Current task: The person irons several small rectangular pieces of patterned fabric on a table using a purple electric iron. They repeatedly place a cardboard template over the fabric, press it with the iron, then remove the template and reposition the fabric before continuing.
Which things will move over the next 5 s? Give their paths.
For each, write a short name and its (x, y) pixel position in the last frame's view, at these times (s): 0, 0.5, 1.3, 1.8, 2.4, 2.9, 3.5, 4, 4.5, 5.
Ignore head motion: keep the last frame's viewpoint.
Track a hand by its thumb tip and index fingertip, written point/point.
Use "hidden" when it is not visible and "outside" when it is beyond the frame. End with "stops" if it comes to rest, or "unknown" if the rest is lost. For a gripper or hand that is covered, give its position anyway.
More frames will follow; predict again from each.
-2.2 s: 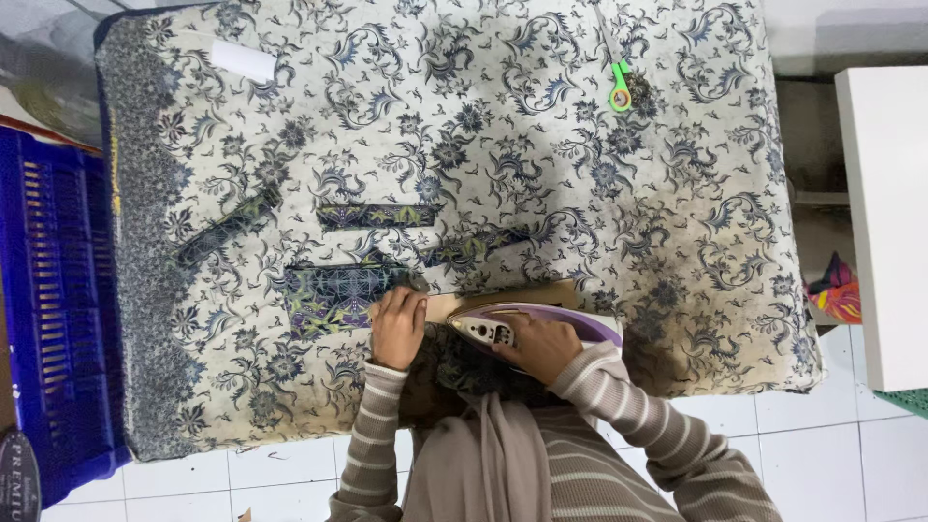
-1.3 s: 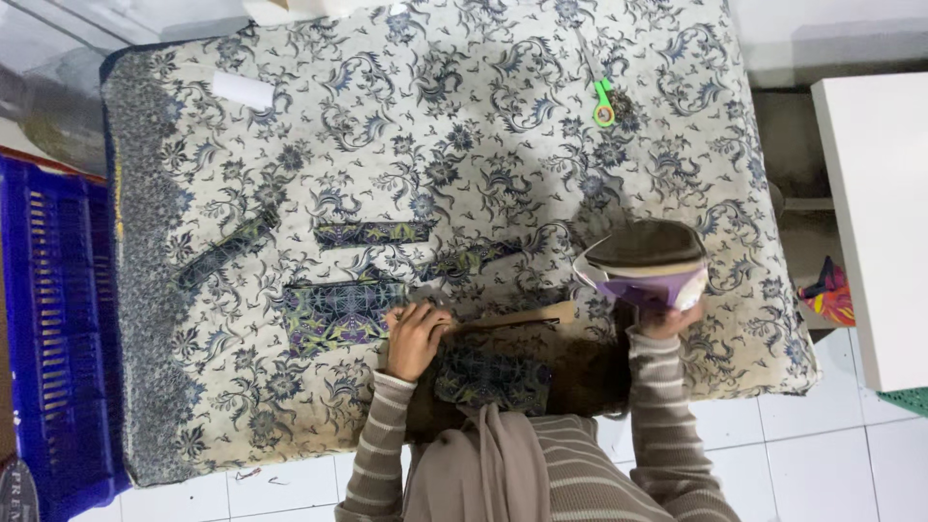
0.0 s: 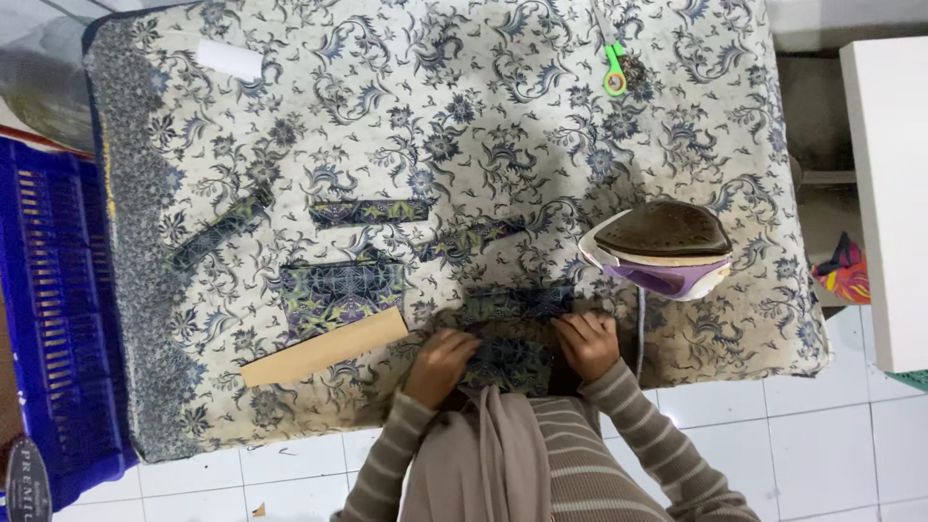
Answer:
purple and white electric iron: (660, 251) (660, 251) (660, 251) (660, 251) (660, 251) (652, 249) (651, 252) (648, 312) (620, 355) (619, 349)
left hand: (467, 352)/(473, 343) (475, 322)/(475, 314) (466, 323)/(464, 318) (461, 304)/(460, 301) (541, 355)/(542, 310) (542, 331)/(542, 306) (546, 298)/(549, 292) (550, 302)/(538, 295) (533, 306)/(521, 296) (512, 303)/(503, 300)
right hand: (560, 329)/(556, 320) (554, 332)/(558, 316) (549, 326)/(548, 312) (553, 302)/(562, 303) (549, 302)/(565, 305) (648, 286)/(682, 258) (651, 286)/(667, 271) (666, 337)/(680, 303) (609, 364)/(621, 329) (603, 371)/(609, 334)

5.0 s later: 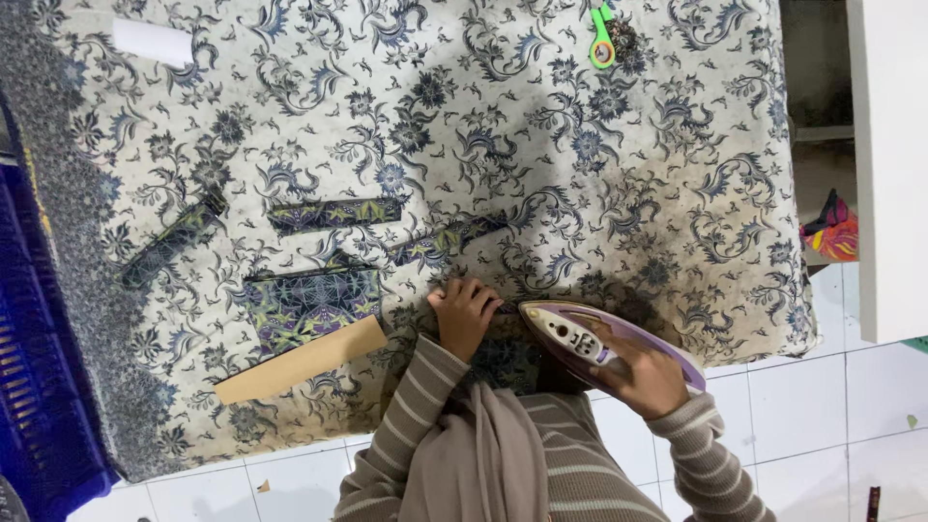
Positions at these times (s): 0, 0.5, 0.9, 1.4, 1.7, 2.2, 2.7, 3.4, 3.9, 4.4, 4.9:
purple and white electric iron: (609, 347) (604, 339) (604, 340) (602, 328) (597, 329) (588, 322) (564, 320) (527, 321) (502, 328) (590, 242) (668, 256)
dark patterned fabric piece: (496, 309) (497, 307) (498, 308) (498, 305) (493, 306) (479, 309) (459, 311) (435, 313) (459, 310) (485, 307) (477, 238)
left hand: (496, 301)/(487, 298) (494, 309)/(484, 294) (495, 299)/(484, 296) (494, 303)/(483, 298) (492, 304)/(484, 300) (459, 306)/(451, 294) (441, 312)/(428, 305) (432, 309)/(425, 311) (370, 303)/(366, 296) (460, 295)/(459, 278) (456, 242)/(454, 237)
right hand: (592, 372)/(599, 332) (593, 361)/(596, 321) (593, 367)/(595, 328) (595, 356)/(590, 313) (591, 362)/(581, 312) (579, 357)/(570, 312) (553, 353)/(542, 302) (521, 352)/(510, 300) (491, 355)/(473, 306) (658, 258)/(649, 230) (691, 264)/(704, 233)

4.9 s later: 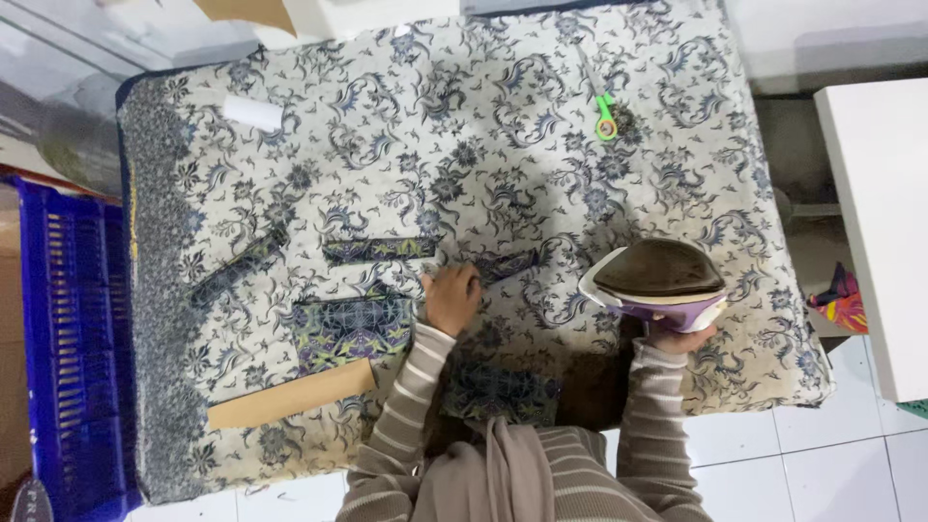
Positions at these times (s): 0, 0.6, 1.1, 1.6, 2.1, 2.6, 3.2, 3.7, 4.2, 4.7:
brown cardboard template strip: (291, 396) (291, 396) (291, 396) (285, 398) (290, 396) (295, 390) (303, 381) (278, 372) (344, 397) (517, 344)
dark patterned fabric piece: (493, 268) (472, 278) stops
dark patterned fabric piece: (500, 394) (500, 394) (498, 389) (515, 346) (514, 327) (514, 327) (514, 327) (514, 327) (514, 327) (499, 308)
dark patterned fabric piece: hidden hidden hidden (500, 394) (500, 388) (515, 385) (505, 425) stops
left hand: (474, 284)/(472, 281) (417, 284)/(411, 272) (415, 345)/(414, 324) (391, 373)/(384, 342) (380, 373)/(372, 347) (476, 377)/(465, 353) (329, 377)/(320, 353) (317, 367)/(314, 336) (382, 369)/(389, 361) (453, 311)/(428, 281)
right hand: (684, 306)/(695, 281) (683, 349)/(678, 336) (541, 375)/(544, 363) (570, 336)/(584, 318) (498, 394)/(489, 375) outside outside outside (521, 415)/(530, 370) (578, 339)/(576, 339)

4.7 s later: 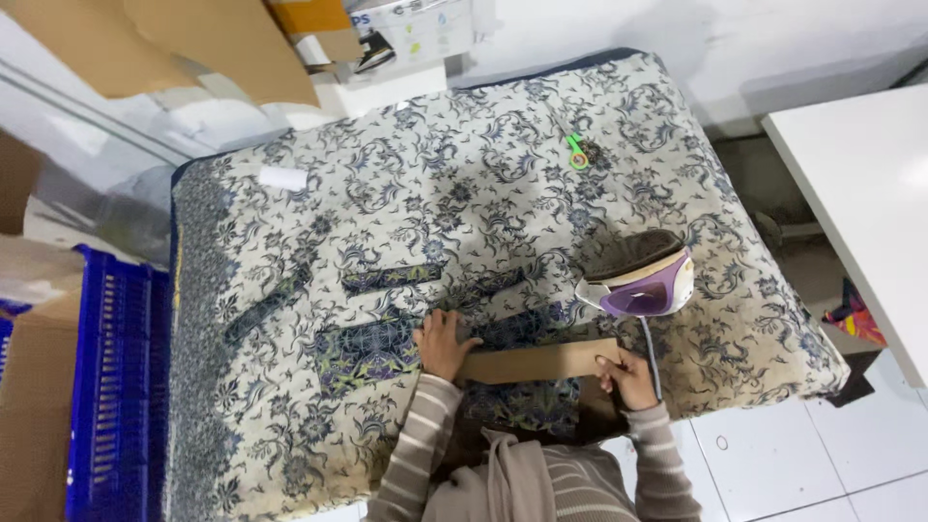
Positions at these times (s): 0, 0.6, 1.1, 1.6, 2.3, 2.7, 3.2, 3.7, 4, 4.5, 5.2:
purple and white electric iron: (638, 276) (638, 276) (638, 276) (638, 276) (638, 276) (638, 276) (638, 276) (638, 276) (638, 276) (640, 261) (550, 291)
brown cardboard template strip: (539, 362) (512, 325) (514, 325) (514, 323) (509, 324) (508, 320) (507, 321) (510, 329) (507, 328) (507, 325) (500, 333)
dark patterned fabric piece: (519, 329) (520, 306) (520, 306) (520, 306) (520, 306) (518, 299) (515, 300) (519, 310) (517, 310) (505, 305) (444, 298)
left hand: (478, 341)/(453, 314) (513, 376)/(495, 336) (517, 374)/(498, 333) (516, 371)/(496, 331) (506, 356)/(490, 323) (481, 331)/(486, 317) (486, 331)/(488, 311) (501, 327)/(513, 303) (503, 340)/(514, 310) (506, 336)/(520, 310) (475, 352)/(478, 321)
right hand: (600, 361)/(598, 362) (573, 324)/(597, 306) (534, 358)/(548, 321) (531, 356)/(546, 317) (535, 355)/(547, 320) (545, 352)/(551, 314) (544, 349)/(550, 315) (541, 324)/(533, 301) (558, 333)/(543, 310) (658, 286)/(680, 264) (554, 309)/(542, 284)

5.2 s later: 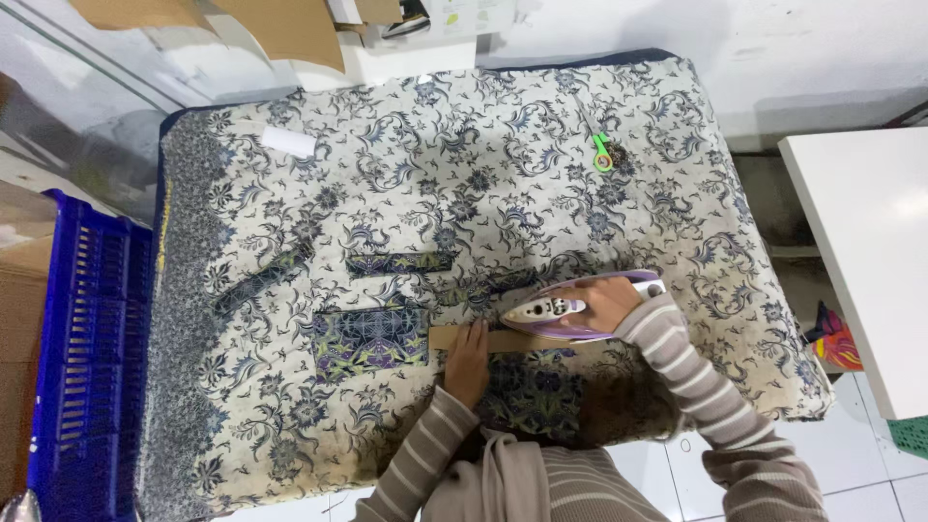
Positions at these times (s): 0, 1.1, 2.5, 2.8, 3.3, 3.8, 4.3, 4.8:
purple and white electric iron: (580, 307) (603, 306) (600, 365) (577, 366) (543, 364) (580, 324) (682, 294) (683, 293)
dark patterned fabric piece: (496, 322) (496, 322) (496, 322) (496, 322) (496, 322) (496, 322) (496, 322) (522, 333)
left hand: (476, 355)/(481, 324) (525, 370)/(524, 346) (490, 347)/(479, 343) (488, 348)/(479, 347) (446, 330)/(442, 324) (461, 346)/(454, 323) (471, 349)/(465, 325) (472, 351)/(474, 341)
right hand: (565, 318)/(553, 292) (575, 314)/(572, 284) (571, 379)/(566, 344) (547, 385)/(541, 348) (508, 380)/(504, 344) (602, 328)/(601, 304) (738, 325)/(732, 299) (552, 340)/(553, 309)

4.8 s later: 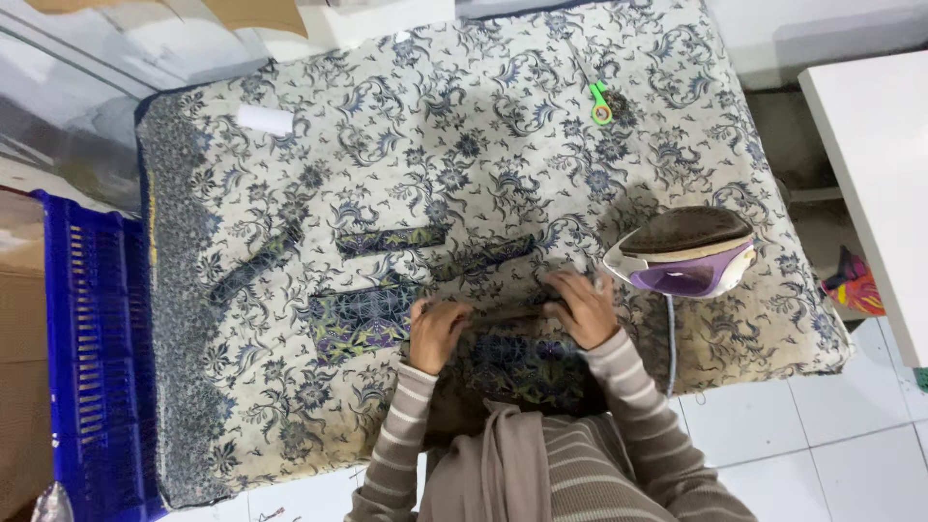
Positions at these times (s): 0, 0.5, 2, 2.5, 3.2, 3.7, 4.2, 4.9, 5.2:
purple and white electric iron: (682, 252) (682, 252) (682, 252) (682, 252) (682, 252) (682, 252) (682, 252) (676, 282) (642, 323)
brown cardboard template strip: (502, 315) (366, 383) (527, 351) (522, 353) (520, 353) (521, 354) stops
left hand: (464, 321)/(466, 311) (309, 416)/(308, 403) (482, 348)/(471, 337) (480, 349)/(468, 340) (514, 366)/(508, 340) (513, 368)/(507, 337) (529, 362)/(538, 341) (527, 368)/(536, 346) (520, 364)/(532, 340)
right hand: (545, 306)/(546, 275) (569, 360)/(572, 331) (581, 355)/(592, 324) (576, 355)/(598, 322) (581, 347)/(577, 314) (585, 349)/(573, 318) (583, 358)/(573, 341) (698, 296)/(707, 275) (618, 334)/(608, 303)

